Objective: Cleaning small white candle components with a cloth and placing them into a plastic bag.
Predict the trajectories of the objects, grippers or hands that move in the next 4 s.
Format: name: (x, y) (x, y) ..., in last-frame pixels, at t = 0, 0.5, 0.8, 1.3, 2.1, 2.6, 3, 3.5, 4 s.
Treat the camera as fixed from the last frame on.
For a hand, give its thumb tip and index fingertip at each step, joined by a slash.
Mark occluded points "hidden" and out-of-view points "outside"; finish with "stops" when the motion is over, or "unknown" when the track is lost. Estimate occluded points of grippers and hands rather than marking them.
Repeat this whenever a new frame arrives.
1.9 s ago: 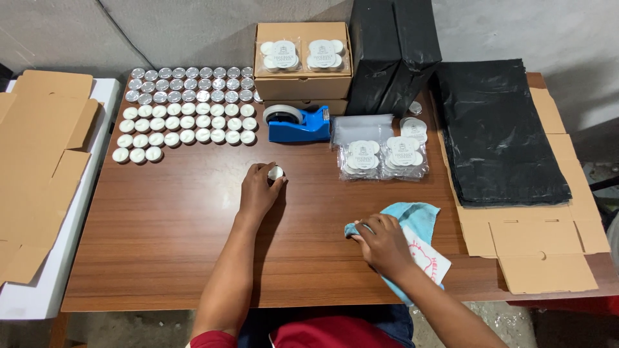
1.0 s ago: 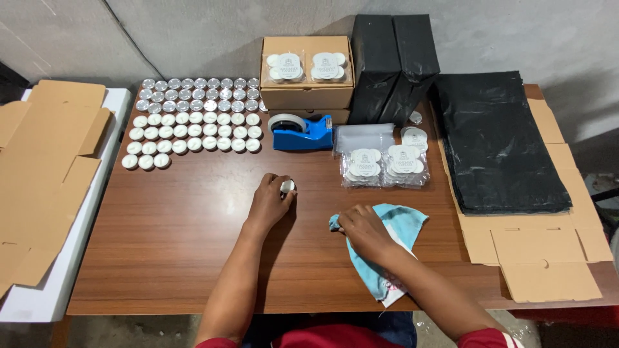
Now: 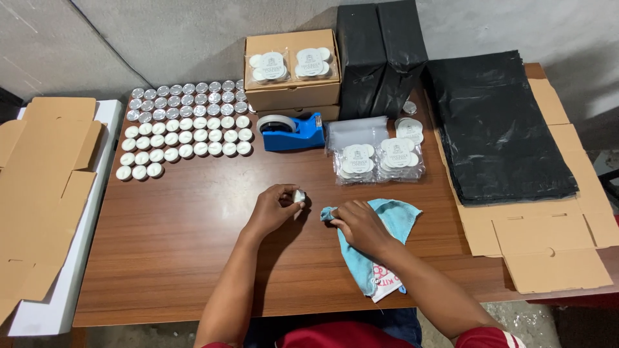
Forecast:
white tealight candle: (299, 196) (302, 200) (305, 200) (306, 201) (317, 205) (316, 205) (316, 206) stops
light blue Hello Kitty cloth: (373, 247) (369, 247) (369, 247) (369, 247) (362, 247) stops
left hand: (302, 205)/(298, 188) (303, 207)/(300, 189) (310, 206)/(307, 189) (310, 207)/(307, 191) (321, 216)/(319, 199) stops
right hand: (333, 220)/(337, 218) (332, 215)/(334, 211) (330, 218)/(332, 213) (329, 217)/(331, 212) (330, 210)/(329, 205) (332, 214)/(330, 210) (333, 214)/(332, 210) (333, 216)/(330, 212) (330, 216)/(326, 212)

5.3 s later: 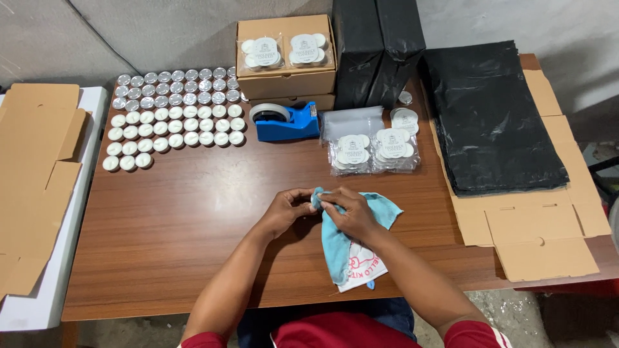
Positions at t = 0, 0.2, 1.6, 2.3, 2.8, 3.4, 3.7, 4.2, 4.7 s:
right hand: (323, 201)/(317, 196) (326, 207)/(321, 203) (322, 207)/(322, 202) (328, 200)/(327, 195) (328, 211)/(326, 207) (330, 203)/(328, 198) (331, 195)/(327, 190) (329, 202)/(326, 197) (332, 194)/(328, 189)

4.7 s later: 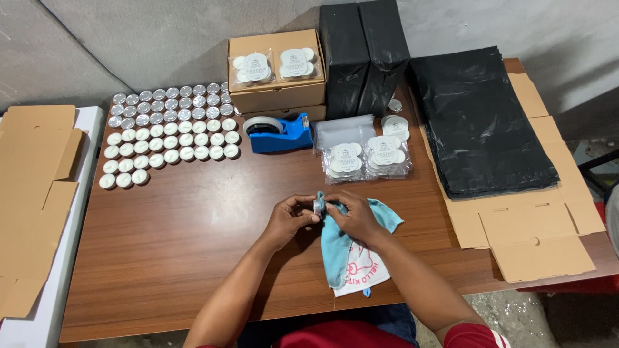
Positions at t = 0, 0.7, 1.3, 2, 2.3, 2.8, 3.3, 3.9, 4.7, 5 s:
right hand: (328, 203)/(323, 198) (328, 204)/(325, 200) (326, 204)/(320, 198) (324, 213)/(315, 208) (323, 216)/(315, 210) (324, 206)/(317, 198) (324, 210)/(315, 202) (324, 212)/(314, 203) (325, 206)/(316, 198) (327, 207)/(316, 199)

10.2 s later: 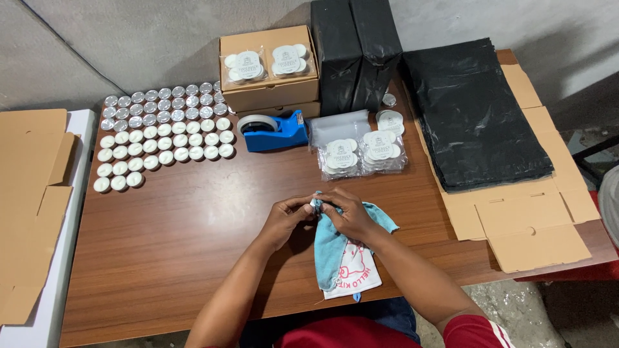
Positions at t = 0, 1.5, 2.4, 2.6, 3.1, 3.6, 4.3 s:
right hand: (323, 201)/(313, 193) (323, 202)/(314, 193) (323, 202)/(314, 194) (322, 203)/(315, 194) (320, 205)/(318, 202) (317, 215)/(318, 211) (316, 219)/(314, 213)

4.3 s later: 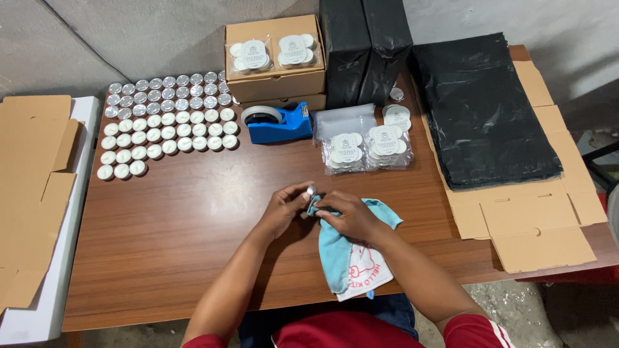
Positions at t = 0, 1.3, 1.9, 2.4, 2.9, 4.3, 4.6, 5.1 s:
white tealight candle: (310, 192) (302, 161) stops
white tealight candle: (137, 168) (137, 168) (200, 179) (308, 197) (314, 201) (311, 201) stops
left hand: (311, 195)/(312, 183) (159, 173)/(134, 168) (208, 181)/(199, 179) (305, 201)/(304, 186) (313, 205)/(313, 192) stops
right hand: (317, 212)/(316, 205) (326, 205)/(324, 197) (324, 210)/(322, 201) (323, 206)/(319, 199) (324, 201)/(319, 197) (321, 202)/(315, 197) (318, 210)/(312, 206) (316, 213)/(315, 210)

